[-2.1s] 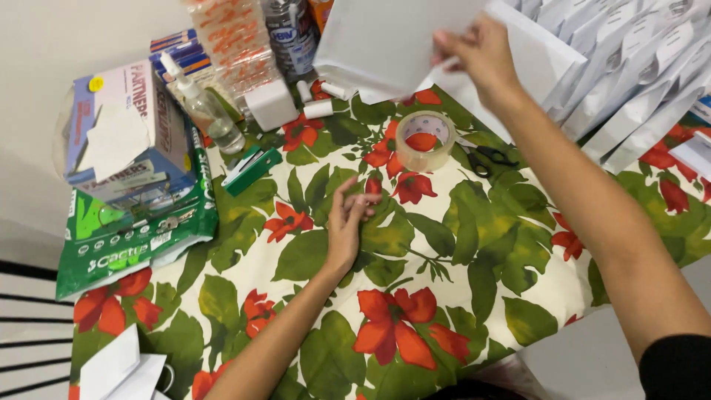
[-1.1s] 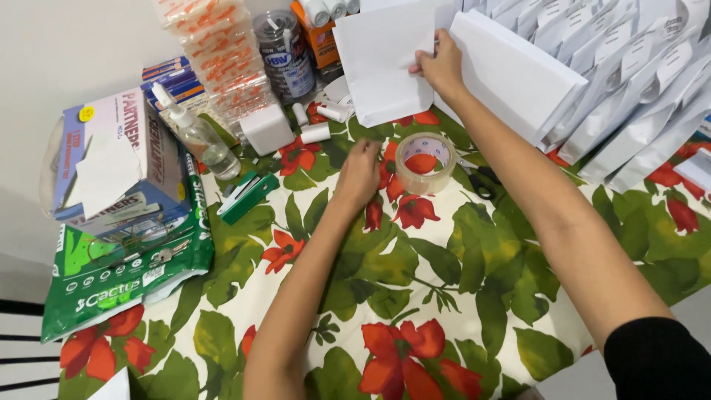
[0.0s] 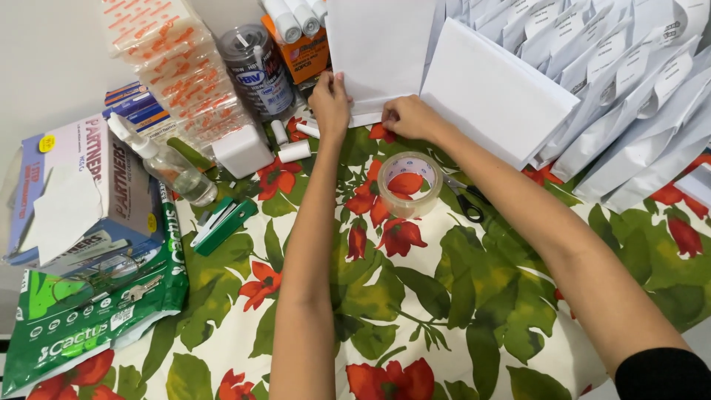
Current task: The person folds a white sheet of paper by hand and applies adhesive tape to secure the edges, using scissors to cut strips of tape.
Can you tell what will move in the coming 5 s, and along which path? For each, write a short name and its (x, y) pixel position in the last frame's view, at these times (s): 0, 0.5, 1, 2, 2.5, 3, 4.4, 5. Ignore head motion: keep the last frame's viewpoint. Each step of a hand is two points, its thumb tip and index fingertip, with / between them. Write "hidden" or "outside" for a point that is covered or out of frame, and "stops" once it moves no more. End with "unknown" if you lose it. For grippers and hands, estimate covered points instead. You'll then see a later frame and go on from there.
folded white paper bag: (378, 56) (368, 57) (380, 54) (369, 145) stops
white sheet of paper: (495, 93) (495, 93) (495, 93) (485, 77) (387, 200) (384, 310) (416, 384) (444, 371)
left hand: (337, 75)/(342, 81) (342, 85)/(325, 80) (377, 113)/(367, 93) (368, 204)/(371, 191) (292, 258)/(298, 228) (316, 298)/(319, 295) (392, 314)/(397, 303) (418, 306)/(419, 303)
right hand: (385, 126)/(384, 123) (388, 117)/(390, 112) (408, 107)/(407, 97) (519, 42)/(519, 39) (457, 192)/(464, 183) (413, 240)/(405, 231) (406, 300)/(397, 314) (425, 277)/(406, 267)

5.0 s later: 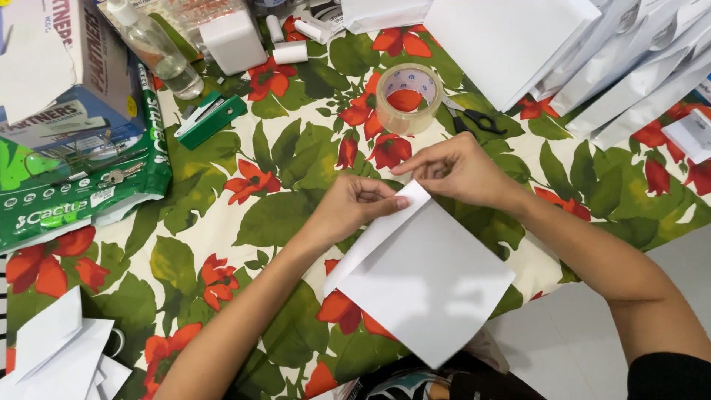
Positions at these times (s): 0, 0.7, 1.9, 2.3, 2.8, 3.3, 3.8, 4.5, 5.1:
white sheet of paper: (420, 272) (410, 270) (416, 245) (418, 246) (424, 254) (420, 252) (430, 244) (439, 230) (455, 201)
left hand: (405, 206)/(406, 206) (400, 196)/(396, 199) (396, 179)/(390, 187) (398, 185)/(393, 187) (394, 182)/(390, 184) (391, 181)/(387, 191) (397, 192)/(394, 190) (396, 198)/(389, 199) (394, 226)/(382, 226)
right hand: (415, 183)/(397, 171) (409, 183)/(403, 177) (405, 186)/(406, 171) (412, 185)/(412, 172) (405, 183)/(404, 186) (399, 191)/(396, 188) (414, 178)/(408, 178) (398, 155)/(400, 155) (440, 119)/(445, 120)

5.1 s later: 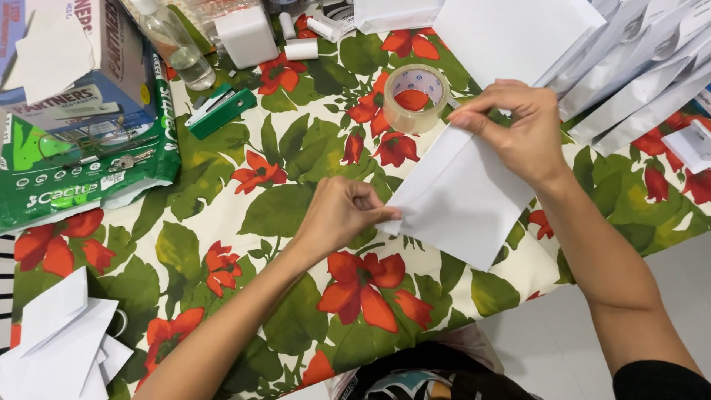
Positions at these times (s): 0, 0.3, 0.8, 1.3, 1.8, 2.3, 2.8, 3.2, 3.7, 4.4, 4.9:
white sheet of paper: (460, 198) (458, 175) (407, 193) (367, 210) (309, 190) (305, 201) (306, 210) stops
left hand: (399, 218)/(388, 219) (347, 188)/(338, 210) (342, 182)/(346, 183) (335, 211)/(332, 188) (308, 239)/(326, 222) (376, 264)/(375, 213) (371, 260)/(377, 233) (369, 272)/(379, 243) (368, 271)/(378, 243) (377, 278)/(380, 239) (378, 276)/(380, 240)
right hand: (448, 116)/(454, 117) (487, 88)/(490, 90) (460, 112)/(459, 104) (406, 172)/(418, 138) (379, 222)/(374, 218) (387, 225)/(384, 228) (383, 228)/(383, 224) (385, 228)/(386, 222) (384, 225)/(384, 218) (384, 222)/(384, 218) (383, 225)/(388, 212)

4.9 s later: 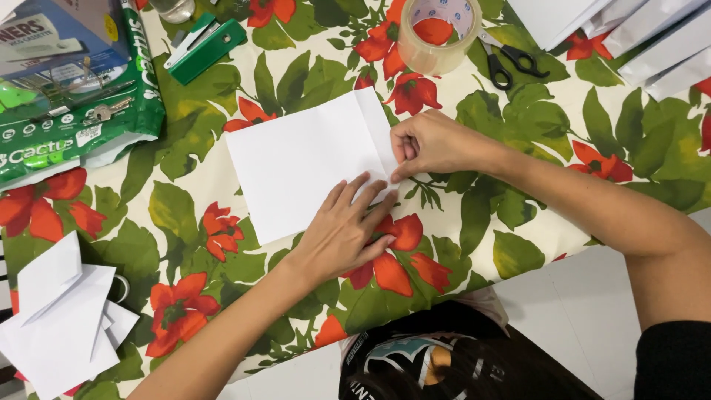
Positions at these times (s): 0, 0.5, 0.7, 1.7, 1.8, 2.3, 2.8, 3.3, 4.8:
white sheet of paper: (311, 164) (312, 165) (315, 166) (354, 213) (364, 215) (365, 229) (361, 243) (362, 242) (371, 250)
left hand: (393, 237)/(394, 197) (389, 232)/(394, 194) (392, 237)/(395, 195) (369, 136)/(375, 129) (374, 138)/(381, 133) (364, 133)/(375, 140) (390, 153)/(394, 157) (392, 160)/(389, 167) (400, 162)/(393, 174)
right hand: (398, 181)/(404, 166) (402, 175)/(420, 137) (404, 152)/(411, 120) (393, 141)/(391, 108) (397, 135)/(394, 106) (401, 137)/(392, 145) (404, 159)/(403, 163) (403, 166)/(401, 168) (405, 168)/(408, 175)

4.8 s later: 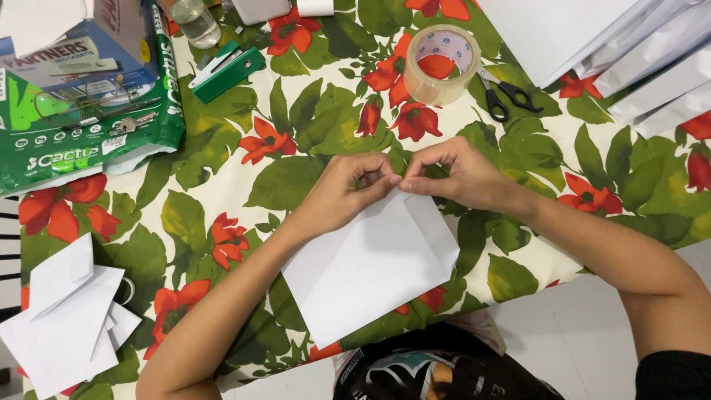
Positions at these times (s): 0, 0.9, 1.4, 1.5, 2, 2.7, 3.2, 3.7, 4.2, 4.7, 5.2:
white sheet of paper: (367, 262) (363, 263) (356, 195) (357, 194) (400, 250) (411, 239) (392, 227) (384, 225) (409, 220) (436, 243) (442, 233)
left hand: (397, 182)/(390, 192) (393, 187)/(382, 192) (307, 110)/(317, 124) (314, 109)/(319, 121) (361, 143)/(374, 153) (318, 107)/(390, 125) (361, 143)/(360, 129) (356, 140)/(359, 121) (351, 163)/(362, 159) (383, 183)/(406, 163) (384, 178)/(417, 157)
right hand: (402, 188)/(404, 194) (398, 191)/(408, 199) (431, 144)/(413, 111) (426, 154)/(416, 101) (445, 212)/(412, 175) (425, 154)/(417, 136) (407, 156)/(399, 147) (423, 168)/(423, 157) (445, 152)/(436, 136) (419, 157)/(418, 115) (423, 154)/(424, 136)

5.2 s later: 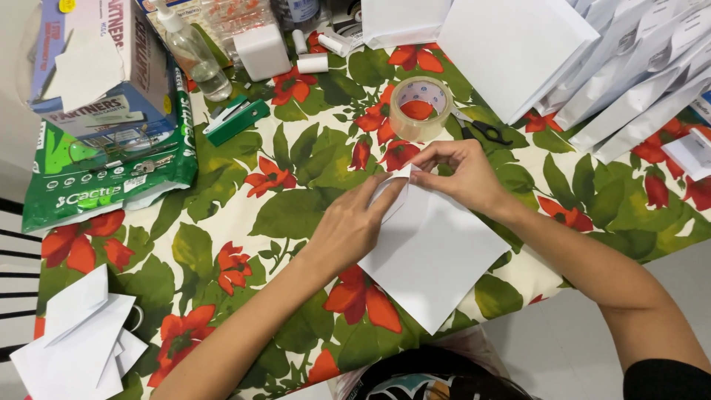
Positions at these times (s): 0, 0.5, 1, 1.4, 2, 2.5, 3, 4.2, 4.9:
white sheet of paper: (429, 249) (417, 256) (412, 268) (412, 275) (412, 262) (378, 227) (394, 266) (410, 276) (410, 217)
left hand: (375, 202)/(403, 183) (387, 204)/(398, 191) (397, 223)/(378, 169) (385, 194)/(387, 209) (372, 181)/(377, 207) (349, 173)/(357, 158) (370, 184)/(384, 186) (392, 213)/(386, 190) (360, 184)/(352, 172)
right hand: (408, 181)/(408, 165) (413, 183)/(405, 178) (406, 193)/(406, 190) (400, 192)/(404, 205) (408, 198)/(416, 197) (409, 169)/(411, 137) (407, 191)/(397, 195) (396, 195)/(400, 196) (422, 150)/(422, 137)

